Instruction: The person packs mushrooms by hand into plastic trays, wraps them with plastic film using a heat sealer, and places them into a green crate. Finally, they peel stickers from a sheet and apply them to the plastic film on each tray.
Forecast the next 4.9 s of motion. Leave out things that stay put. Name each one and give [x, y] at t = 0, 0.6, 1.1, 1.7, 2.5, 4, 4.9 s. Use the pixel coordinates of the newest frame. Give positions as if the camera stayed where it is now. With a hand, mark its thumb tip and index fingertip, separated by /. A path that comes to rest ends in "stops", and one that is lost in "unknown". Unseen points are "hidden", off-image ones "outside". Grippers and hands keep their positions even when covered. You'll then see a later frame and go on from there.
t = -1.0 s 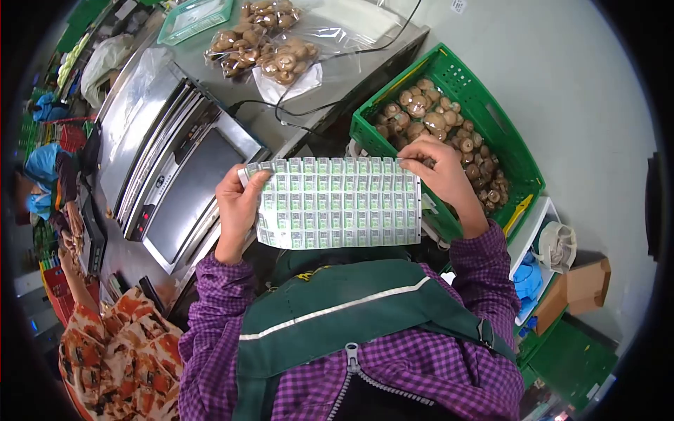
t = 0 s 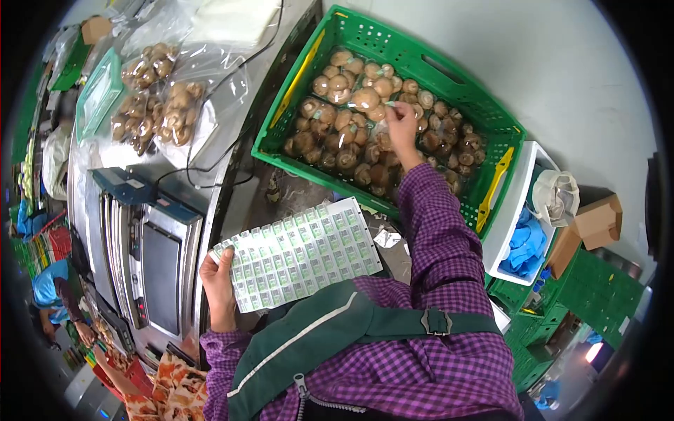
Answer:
sheet of green and white stickers: [300, 256] [327, 244] [334, 247] [334, 248] [359, 250] [392, 215] [382, 219]
small green sticker: hidden hidden [392, 157] [433, 145] hidden hidden hidden
left hand: [230, 251]/[232, 249] [252, 228]/[253, 229] [268, 224]/[270, 224] [270, 222]/[272, 222] [296, 212]/[295, 213] [341, 181]/[338, 181] [326, 180]/[326, 178]
right hand: [385, 110]/[393, 105] [384, 118]/[378, 115] [398, 167]/[397, 159] [432, 150]/[435, 149] [383, 216]/[381, 208] [415, 167]/[405, 170] [481, 138]/[485, 130]

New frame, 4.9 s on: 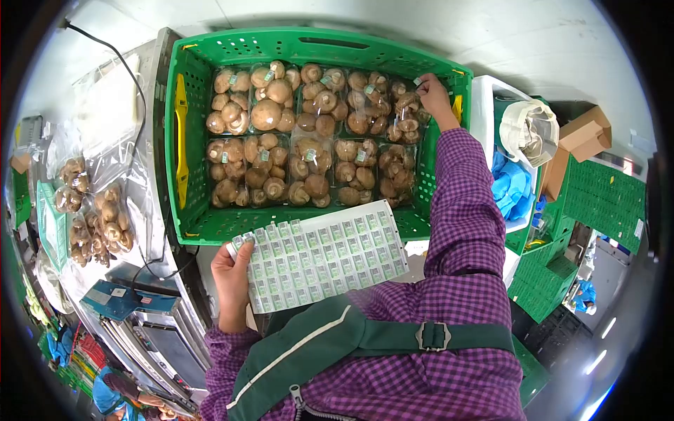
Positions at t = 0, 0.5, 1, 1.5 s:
sheet of green and white stickers: [321, 257] [315, 264] [273, 293] [160, 285]
left hand: [248, 245]/[249, 241] [241, 257]/[242, 254] [219, 290]/[219, 292] [170, 361]/[145, 360]
right hand: [419, 91]/[421, 80] [414, 134]/[416, 130] [382, 150]/[389, 153] [142, 247]/[114, 216]

